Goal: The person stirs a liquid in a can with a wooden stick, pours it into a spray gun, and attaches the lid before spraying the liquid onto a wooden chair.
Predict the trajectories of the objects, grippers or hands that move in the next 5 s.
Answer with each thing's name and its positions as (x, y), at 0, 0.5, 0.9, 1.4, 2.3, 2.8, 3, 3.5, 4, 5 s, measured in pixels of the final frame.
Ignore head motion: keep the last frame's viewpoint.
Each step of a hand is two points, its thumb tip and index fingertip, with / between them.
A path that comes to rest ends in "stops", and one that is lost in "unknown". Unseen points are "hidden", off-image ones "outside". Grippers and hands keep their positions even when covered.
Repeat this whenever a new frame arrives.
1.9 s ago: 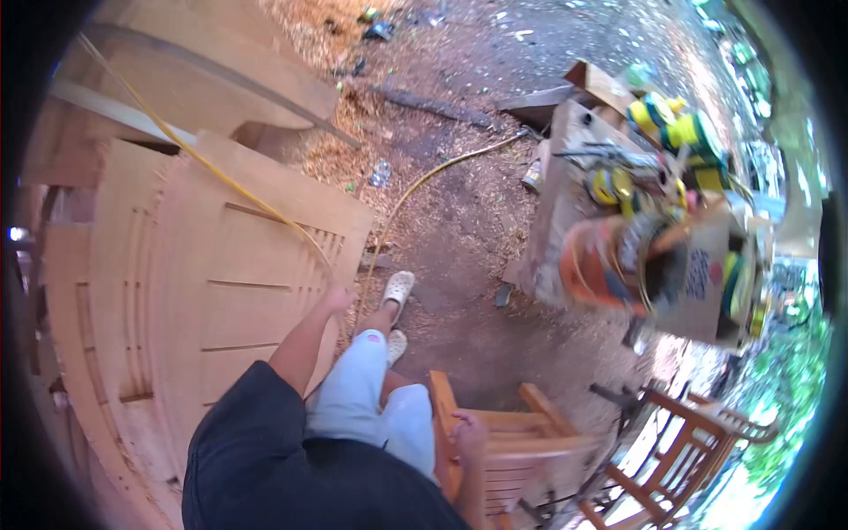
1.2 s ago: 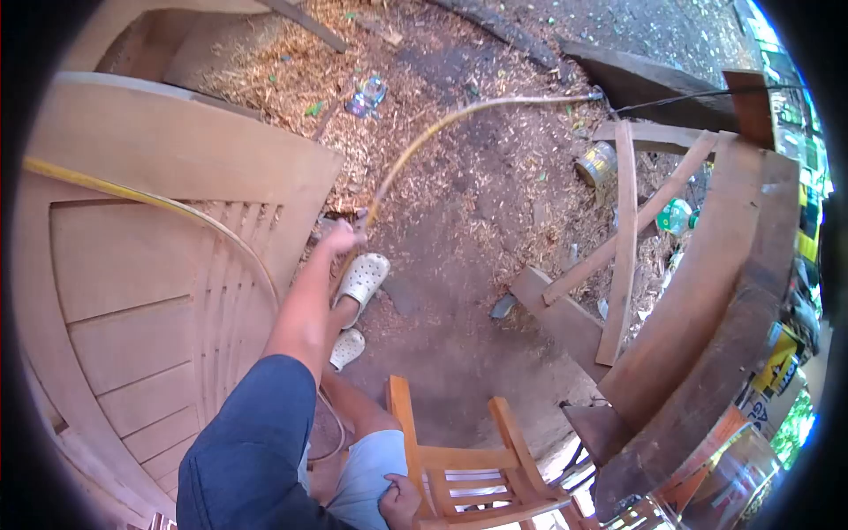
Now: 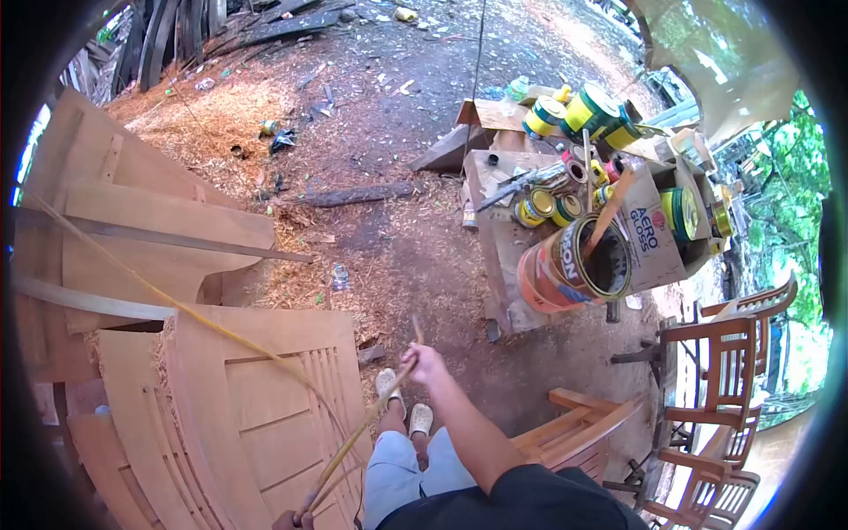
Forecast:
yellow air hose: (351, 440) (323, 404) (325, 402) (320, 398) (381, 377) (422, 289) (531, 294) (510, 284) (456, 250) (376, 399)
metal spray gun with cup: (527, 182) (527, 182) (527, 182) (527, 182) (527, 182) (527, 182) (527, 182) (531, 158) outside outside
left hand: (306, 509)/(299, 523) (267, 488)/(272, 499) (275, 491)/(281, 505) (264, 486)/(267, 496) (435, 235)/(427, 258) (558, 291)/(551, 293) (510, 218)/(510, 205) (525, 177)/(517, 182) (508, 36)/(506, 79) (528, 86)/(471, 183)
right hand: (409, 344)/(409, 348) (425, 333)/(424, 334) (412, 306)/(417, 307) (410, 316)/(412, 318) (404, 348)/(402, 328) (634, 214)/(613, 184) (637, 244)/(628, 212) (604, 271)/(596, 246) (532, 209)/(535, 170) (467, 326)/(442, 347)

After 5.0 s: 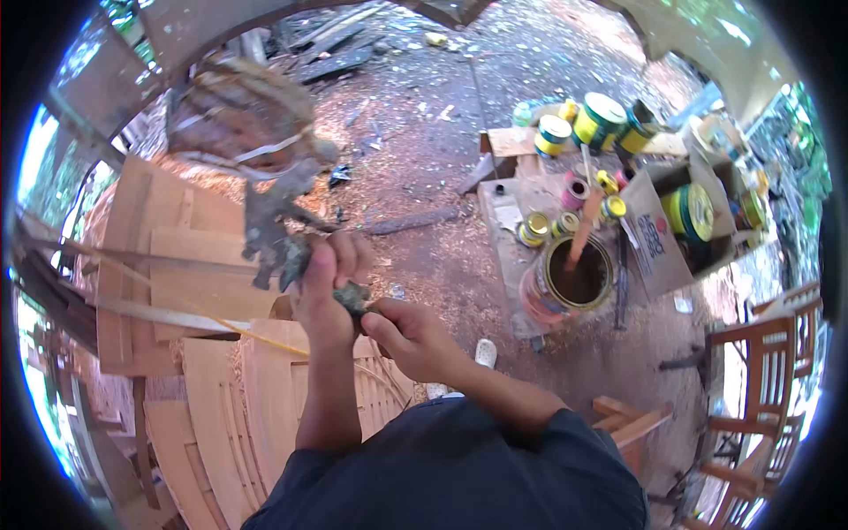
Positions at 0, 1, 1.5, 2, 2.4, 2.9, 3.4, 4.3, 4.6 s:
yellow air hose: (378, 376) (358, 334) stops
metal spray gun with cup: (272, 185) (409, 281) (435, 285) (445, 277) (447, 283) (443, 281) (446, 277) (455, 265) (451, 266)
flat wooden stirring stick: hidden (584, 227) (647, 244) (681, 249) (615, 244) (602, 264) (604, 256) (592, 262) (612, 251)
left hand: (321, 248)/(328, 272) (419, 303)/(416, 305) (432, 303)/(429, 306) (435, 294)/(426, 312) (433, 302)/(426, 316) (429, 303)/(422, 317) (429, 305)/(425, 316) (442, 290)/(433, 306) (436, 292)/(428, 305)
right hand: (364, 320)/(367, 331) (584, 219)/(592, 211) (665, 229)/(668, 223) (714, 238)/(718, 235) (626, 241)/(628, 236) (606, 257)/(609, 259) (604, 253)/(605, 255) (600, 258)/(603, 261) (605, 257)/(610, 257)

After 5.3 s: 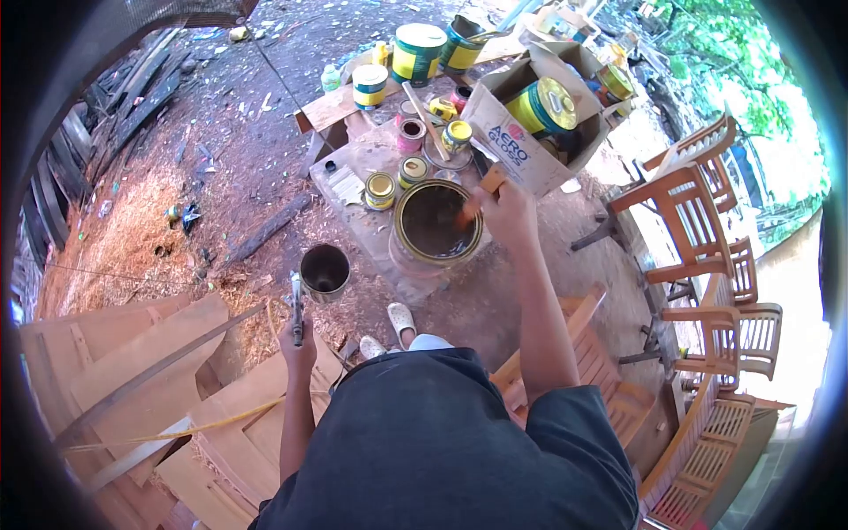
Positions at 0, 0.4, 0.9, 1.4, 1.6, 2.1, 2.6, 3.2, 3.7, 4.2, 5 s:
metal spray gun with cup: (311, 278) (315, 280) (325, 284) (327, 287) (323, 286) (325, 286) (330, 287) (329, 290) stops
flat wooden stirring stick: (481, 196) (473, 202) (453, 193) (473, 195) (455, 188) (461, 195) (451, 200) (470, 201) (454, 204) (467, 182) (471, 247)
left hand: (308, 317)/(309, 329) (312, 315)/(311, 333) (319, 319)/(321, 335) (322, 321)/(321, 335) (320, 322)/(319, 336) (320, 321)/(320, 338) (323, 323)/(322, 340) (323, 326)/(323, 341) stops
right hand: (475, 193)/(482, 191) (469, 193)/(477, 194) (456, 193)/(462, 191) (468, 189)/(476, 189) (458, 189)/(465, 191) (453, 192)/(461, 187) (454, 195)/(459, 191) (460, 199)/(466, 195) (455, 201)/(463, 200) (464, 176)/(471, 178) (483, 237)/(483, 238)

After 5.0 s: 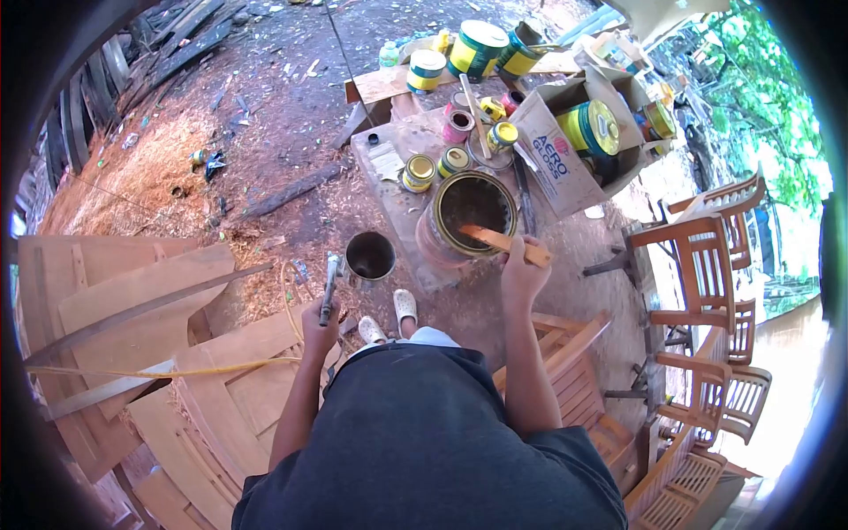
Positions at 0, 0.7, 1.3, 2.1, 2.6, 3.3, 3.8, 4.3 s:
metal spray gun with cup: (351, 264) (352, 262) (342, 263) (371, 257) (404, 265) (422, 273) (404, 273) (405, 282)
flat wooden stirring stick: (505, 244) (467, 253) (486, 255) (547, 220) (548, 217) (545, 206) (546, 210) (541, 229)
large open orange can: (469, 217) (469, 217) (472, 218) (496, 210) (498, 209) (496, 215) (490, 209) (489, 221)
left hand: (337, 298)/(335, 312) (337, 298)/(332, 312) (328, 296)/(322, 311) (357, 291)/(349, 307) (386, 296)/(379, 309) (394, 320)/(391, 305) (389, 316)/(383, 306) (379, 312)/(372, 315)
right hand: (518, 236)/(517, 238) (457, 245)/(479, 257) (466, 233)/(468, 241) (536, 203)/(533, 219) (532, 208)/(530, 222) (523, 194)/(523, 207) (521, 204)/(510, 220) (519, 218)/(524, 229)

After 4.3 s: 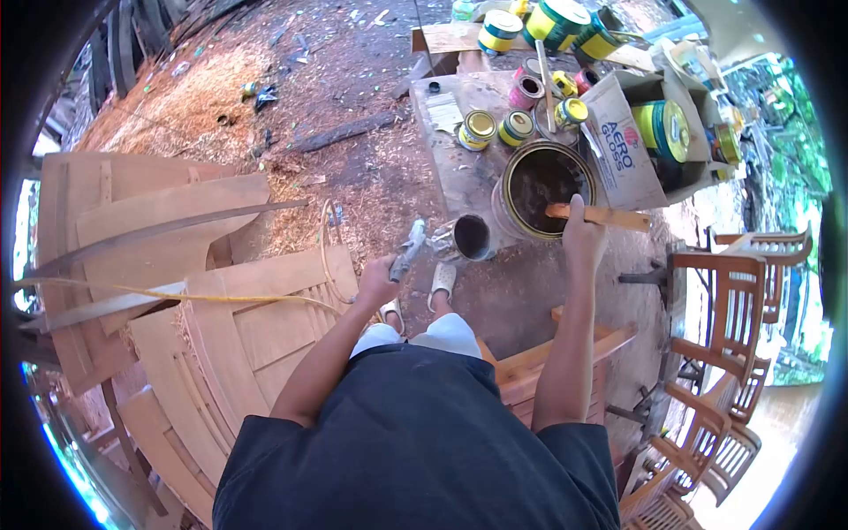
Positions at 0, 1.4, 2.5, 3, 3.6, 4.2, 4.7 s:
metal spray gun with cup: (440, 240) (426, 221) (419, 221) (419, 220) (417, 220) (409, 221) (407, 223)
flat wooden stirring stick: (598, 215) (571, 239) (556, 243) (558, 242) (554, 242) (531, 246) (523, 251)
large open orange can: (545, 192) (521, 205) (509, 208) (511, 207) (507, 207) (492, 209) (487, 210)
left hand: (406, 266)/(398, 268) (385, 253)/(383, 254) (386, 253)/(378, 255) (387, 252)/(380, 253) (383, 251)/(376, 253) (377, 253)/(372, 253) (375, 254)/(371, 254)
right hand: (578, 197)/(579, 211) (550, 214)/(549, 232) (539, 218)/(532, 232) (540, 217)/(535, 233) (535, 216)/(533, 231) (516, 219)/(545, 224) (511, 221)/(542, 227)

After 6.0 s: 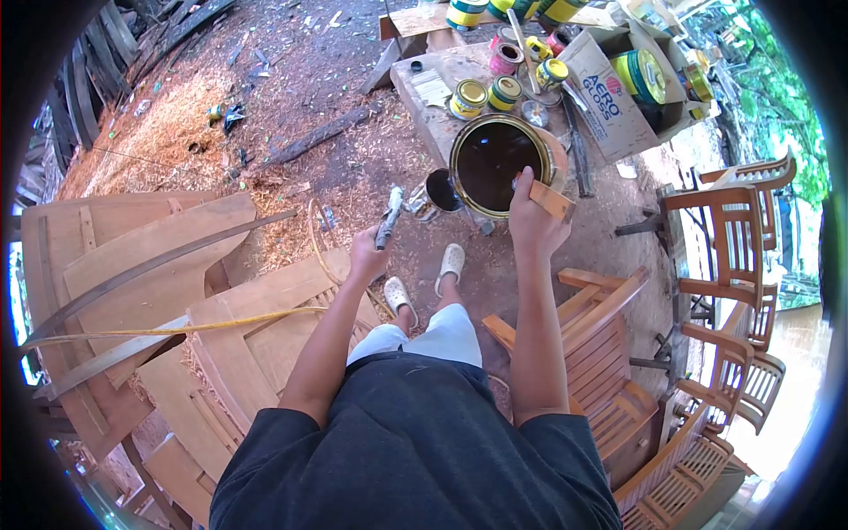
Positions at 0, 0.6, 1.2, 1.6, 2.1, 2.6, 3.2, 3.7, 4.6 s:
metal spray gun with cup: (416, 200) (416, 201) (417, 201) (417, 202) (416, 203) (416, 202) (415, 202) (437, 192) (408, 158)
flat wooden stirring stick: (546, 197) (547, 197) (548, 199) (547, 200) (545, 202) (543, 202) (543, 203) (585, 173) (588, 150)
large open orange can: (505, 166) (505, 166) (506, 167) (505, 168) (505, 169) (504, 170) (506, 170) (534, 153) (545, 133)
left hand: (392, 236)/(385, 241) (392, 235)/(384, 241) (393, 235)/(385, 242) (393, 235)/(385, 243) (393, 236)/(385, 243) (391, 238)/(385, 242) (393, 236)/(387, 242) (408, 228)/(404, 231) (414, 178)/(409, 194)
right hand: (530, 171)/(559, 170) (530, 173)/(558, 171) (531, 172)/(563, 172) (531, 173)/(561, 173) (529, 173)/(561, 173) (529, 174)/(560, 175) (528, 176)/(560, 177) (560, 159)/(570, 167) (572, 142)/(568, 153)

